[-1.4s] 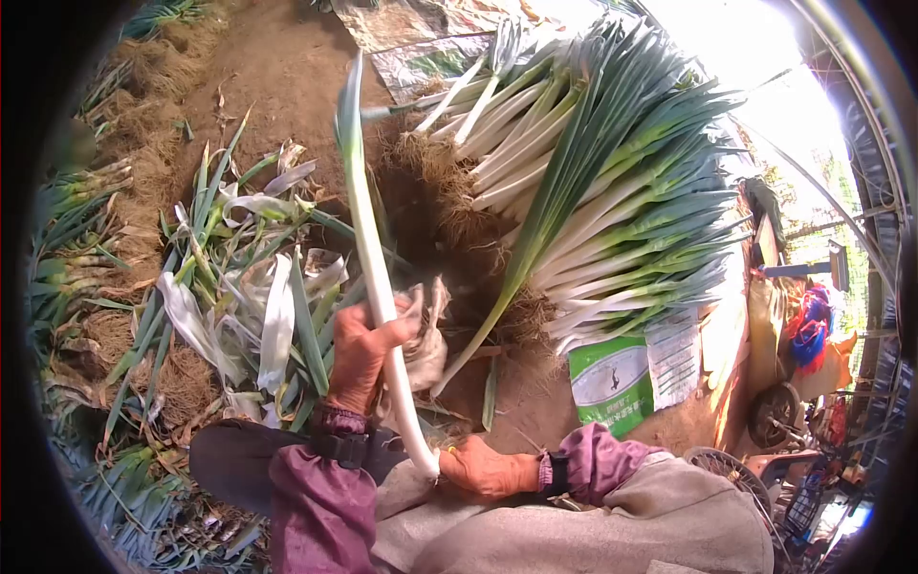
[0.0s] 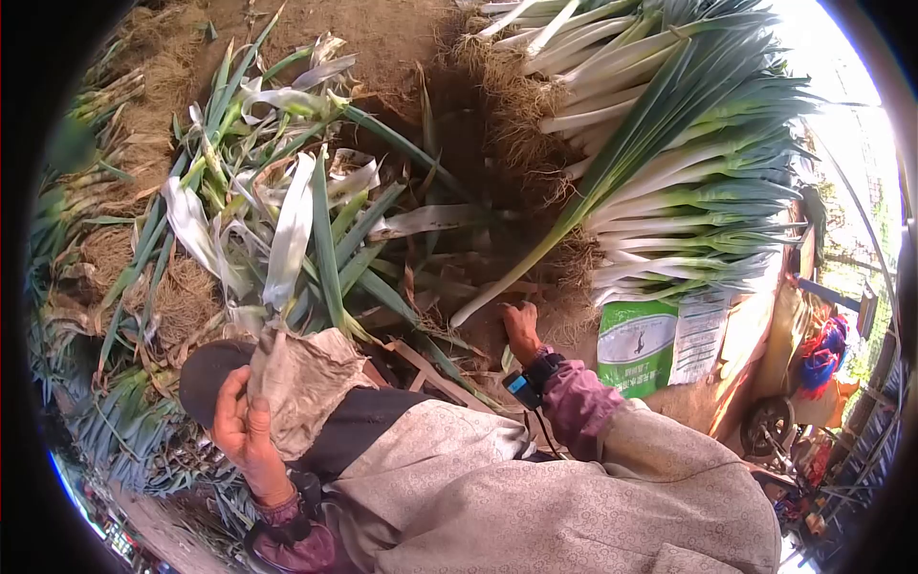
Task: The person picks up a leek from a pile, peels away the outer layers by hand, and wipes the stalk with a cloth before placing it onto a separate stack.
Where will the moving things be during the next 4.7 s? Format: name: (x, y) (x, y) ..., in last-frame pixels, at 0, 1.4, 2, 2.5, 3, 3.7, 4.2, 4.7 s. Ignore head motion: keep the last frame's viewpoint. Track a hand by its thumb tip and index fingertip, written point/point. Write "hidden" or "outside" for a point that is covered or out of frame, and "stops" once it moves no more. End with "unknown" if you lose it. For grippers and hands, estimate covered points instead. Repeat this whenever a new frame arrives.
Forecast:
slender leek with long dark leaves: (588, 198) (632, 225) (687, 113) hidden hidden hidden hidden hidden
beige wiping cloth: (301, 385) (298, 412) (285, 428) (228, 558) outside (190, 462) (259, 490) outside
thick leek with roots: hidden hidden hidden hidden hidden hidden (325, 511) (244, 525)
left hand: (257, 398)/(246, 369) (259, 418)/(246, 387) (259, 438)/(238, 408) (289, 571)/(251, 525) (298, 547)/(289, 554) (301, 473)/(312, 473) (327, 472)/(329, 468) (225, 491)/(228, 487)
right hand: (504, 313)/(501, 303) (605, 233)/(607, 241) (698, 111)/(690, 121) (317, 478)/(291, 440) (266, 535)/(261, 539) (192, 400)/(173, 385) (336, 498)/(319, 477) (241, 526)/(212, 529)

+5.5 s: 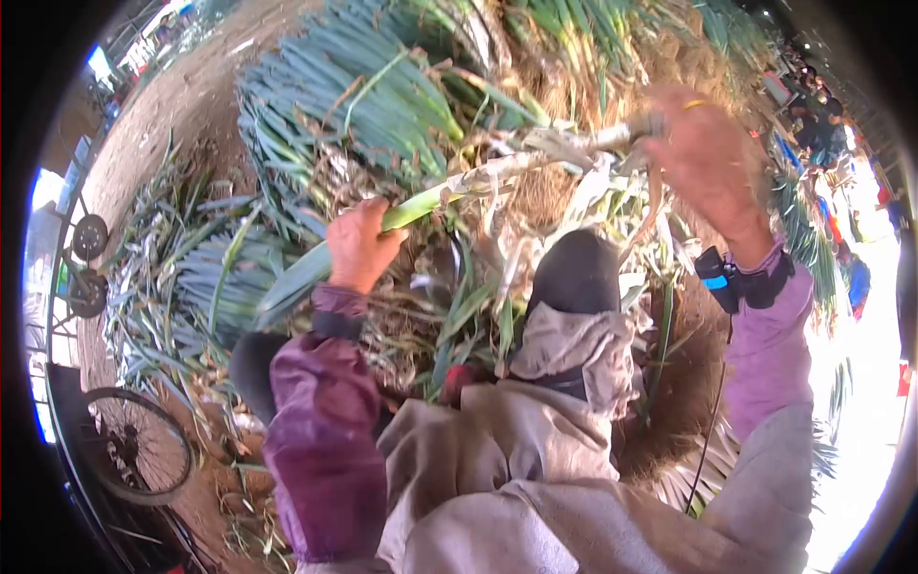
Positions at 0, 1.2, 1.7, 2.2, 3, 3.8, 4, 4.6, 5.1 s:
thick leek with roots: (438, 198) (215, 226) (360, 233) (422, 255) (436, 256) (422, 296) (438, 343) (381, 337) (366, 330)
long green outer leaf: hidden (541, 276) hidden hidden (508, 275) stops
pale outer leek skin: hidden hidden hidden hidden hidden (565, 154) (605, 155) hidden hidden
left hand: (400, 233)/(386, 209) (214, 239)/(224, 241) (331, 303)/(332, 278) (389, 335)/(389, 311) (380, 310)/(367, 283) (353, 379)/(343, 355) (363, 447)/(348, 421) (363, 417)/(368, 406) (353, 370)/(391, 377)
right hand: (660, 135)/(668, 119) (611, 184)/(620, 182) (411, 216)/(405, 177) (453, 243)/(444, 205) (488, 226)/(486, 223) (610, 123)/(602, 129) (646, 122)/(649, 131) (486, 211)/(492, 228) (493, 337)/(496, 326)

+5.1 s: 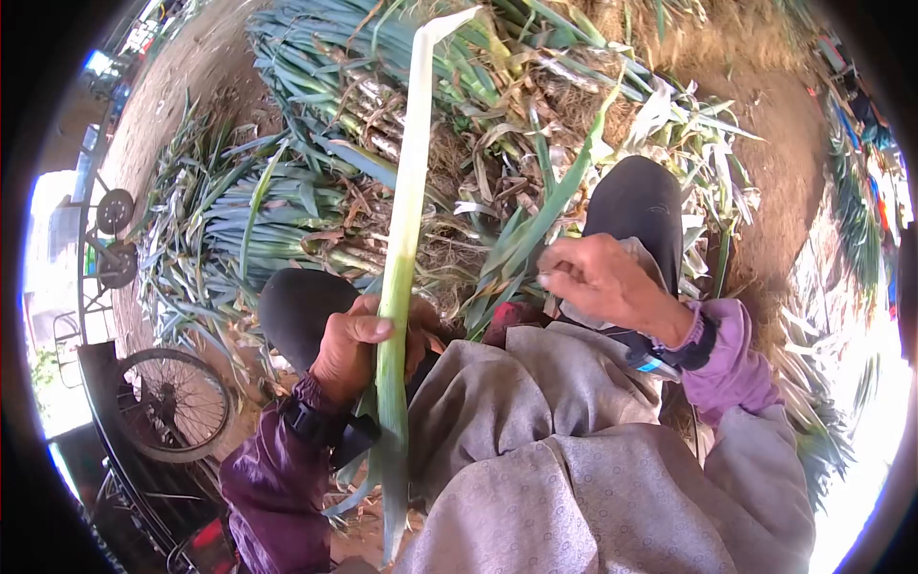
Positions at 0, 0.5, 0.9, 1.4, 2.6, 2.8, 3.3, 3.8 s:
beige wiping cloth: (617, 287) (632, 295) (471, 239) (479, 288) (571, 319) (518, 361) (521, 383) (518, 394)
thick leek with roots: (400, 273) (399, 257) (520, 236) (477, 260) (604, 335) (598, 339) (613, 360) (490, 317)
left hand: (384, 325)/(431, 325) (339, 235)/(426, 256) (420, 215)/(488, 239) (432, 202)/(522, 243) (565, 371)/(567, 350) (544, 405)/(539, 384) (546, 451)/(541, 392) (440, 428)/(458, 415)
right hand: (550, 280)/(554, 267) (649, 328)/(654, 302) (504, 323)/(497, 306) (522, 319)/(517, 304) (687, 226)/(651, 237) (685, 223)/(658, 250) (732, 127)/(720, 161) (740, 141)/(737, 139)

